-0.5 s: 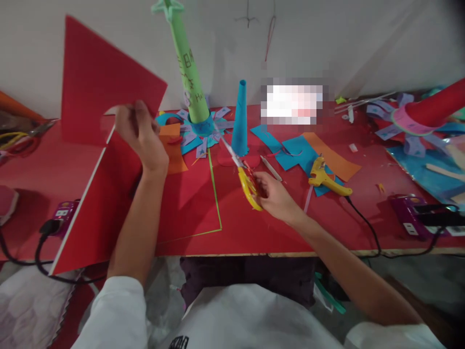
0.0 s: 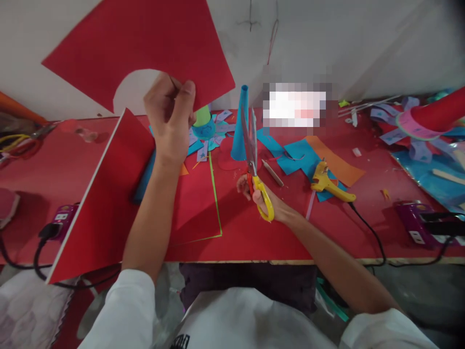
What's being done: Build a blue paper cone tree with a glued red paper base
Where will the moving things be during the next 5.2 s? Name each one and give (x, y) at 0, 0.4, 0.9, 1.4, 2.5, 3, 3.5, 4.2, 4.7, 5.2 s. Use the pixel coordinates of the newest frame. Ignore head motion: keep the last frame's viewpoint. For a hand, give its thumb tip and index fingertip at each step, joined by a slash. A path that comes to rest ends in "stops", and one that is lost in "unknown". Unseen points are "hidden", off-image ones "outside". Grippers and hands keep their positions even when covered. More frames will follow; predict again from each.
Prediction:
yellow and red scissors: (254, 174) (264, 172) (264, 172) (265, 171) (264, 170) (264, 170) (264, 169) (267, 167) (269, 166) (274, 163)
red paper sheet with curved cutout: (142, 44) (193, 61) (215, 80) (223, 90) (224, 92) (227, 93) (223, 90) (239, 97) (241, 98) (248, 106)
left hand: (191, 78)/(184, 111) (228, 100)/(208, 127) (241, 113)/(223, 135) (248, 119)/(228, 137) (249, 119)/(231, 138) (248, 120)/(233, 139) (248, 119)/(232, 138) (259, 127)/(238, 145) (263, 129)/(239, 147) (267, 136)/(245, 152)
right hand: (254, 192)/(243, 190) (262, 189)/(253, 188) stops

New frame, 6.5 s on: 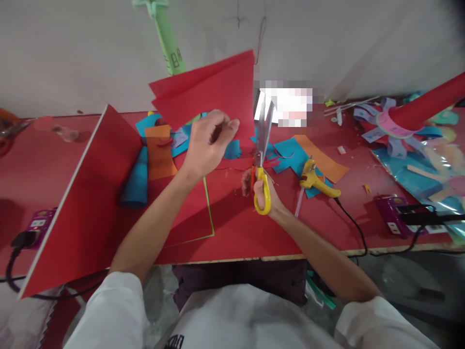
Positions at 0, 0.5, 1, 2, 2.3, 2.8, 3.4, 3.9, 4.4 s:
yellow and red scissors: (260, 165) (246, 173) (248, 172) (249, 173) (249, 173) (250, 172) (249, 172) (250, 171) (252, 170)
red paper sheet with curved cutout: (211, 94) (189, 81) (205, 94) (205, 96) (205, 97) (206, 90) (203, 89) (210, 90) (214, 96)
left hand: (243, 120)/(223, 141) (230, 108)/(214, 133) (239, 118)/(224, 141) (239, 119)/(224, 142) (236, 119)/(226, 142) (233, 119)/(223, 138) (239, 119)/(224, 139) (246, 123)/(228, 142) (245, 124)/(231, 146)
right hand: (256, 181)/(246, 182) (241, 189)/(242, 190) (239, 184)/(245, 189) (239, 185)/(247, 191) (240, 186)/(248, 192) (239, 183)/(250, 190) (234, 184)/(249, 191) (244, 187)/(244, 189) (237, 185)/(248, 191)

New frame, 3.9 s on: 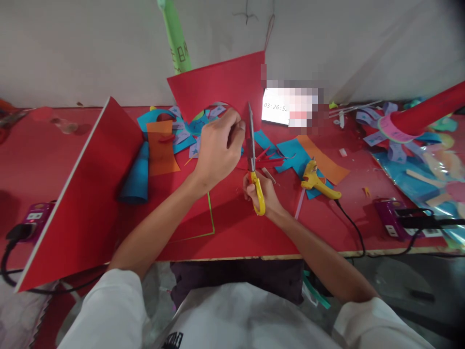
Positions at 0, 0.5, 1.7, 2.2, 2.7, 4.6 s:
yellow and red scissors: (254, 170) (256, 169) (256, 168) (263, 170) (290, 157) (288, 152)
red paper sheet with curved cutout: (219, 85) (223, 92) (229, 109) (238, 126) (185, 94) (193, 139)
folded red paper strip: hidden hidden hidden hidden (254, 166) (237, 175)
left hand: (253, 121)/(234, 140) (253, 121)/(237, 143) (251, 121)/(232, 148) (260, 140)/(244, 158) (202, 110)/(200, 117) (230, 187)/(221, 180)
right hand: (248, 185)/(246, 187) (240, 183)/(250, 190) (247, 186)/(247, 189) (252, 182)/(251, 184) (281, 173)/(268, 180) (276, 160)/(294, 175)

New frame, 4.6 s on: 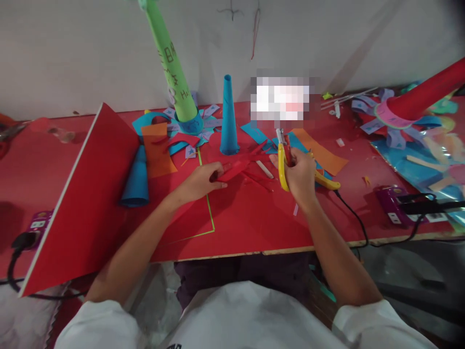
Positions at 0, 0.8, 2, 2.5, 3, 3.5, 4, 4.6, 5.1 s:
yellow and red scissors: (282, 145) (199, 204) (190, 188) stops
thin red paper strip: (259, 149) (259, 149) (259, 149) (259, 149) (265, 154) (256, 154) (287, 153) stops
folded red paper strip: (232, 172) (211, 177) (239, 179) (239, 179) (241, 175) (243, 172) (246, 167) (235, 194) (233, 194)
left hand: (227, 184)/(217, 178) (199, 195)/(203, 188) unknown
right hand: (270, 154)/(289, 168) (206, 192)/(198, 192) (261, 155)/(259, 153) (246, 174)/(243, 170) (269, 150)/(262, 146) (268, 146)/(270, 146) (254, 176)/(251, 179) (235, 197)/(246, 193) (254, 165)/(256, 170)

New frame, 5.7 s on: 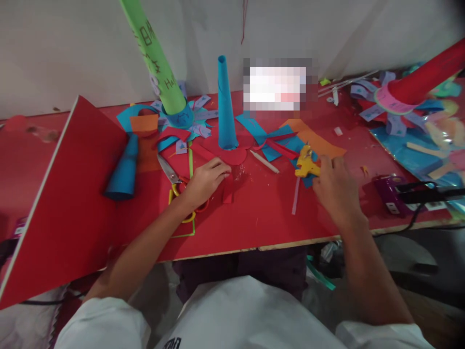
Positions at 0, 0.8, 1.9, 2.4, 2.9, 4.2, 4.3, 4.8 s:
yellow glue gun: (308, 164) (309, 155) hidden (334, 156) (270, 147) (258, 162) (256, 163) (251, 166)
wide blue paper strip: (294, 144) (286, 145) (318, 146) (311, 140) stops
left hand: (227, 172)/(231, 174) (230, 175)/(233, 169) (282, 130)/(297, 129) (242, 166)/(244, 163) (229, 177)/(232, 176) (223, 184)/(231, 183) stops
right hand: (320, 175)/(319, 161) (311, 163)/(311, 154) unknown

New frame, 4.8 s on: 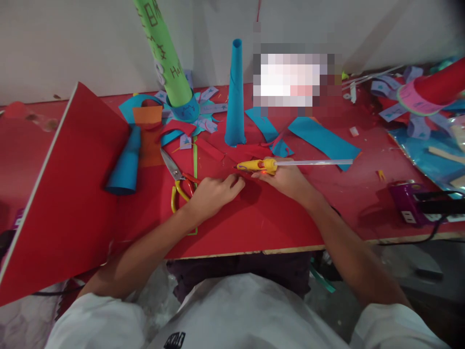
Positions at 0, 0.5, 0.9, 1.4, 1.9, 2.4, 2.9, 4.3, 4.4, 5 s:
yellow glue gun: (259, 166) (261, 167) (262, 166) (261, 167) (277, 158) (257, 170) (257, 169) (262, 168) (258, 170) (257, 171)
left hand: (226, 185)/(237, 182) (225, 185)/(238, 182) (240, 183)/(232, 177) (241, 191)/(233, 185) (239, 190)/(233, 182) (239, 193)/(232, 182) (239, 192)/(233, 182) (240, 198)/(232, 176) stops
right hand: (250, 174)/(258, 174) (253, 174)/(258, 173) (252, 175)/(259, 174) (254, 173)/(259, 173) (264, 165)/(268, 166) (249, 176)/(261, 175) (250, 174)/(260, 175) (254, 174)/(263, 173) (251, 175)/(261, 174) (249, 177)/(258, 174)

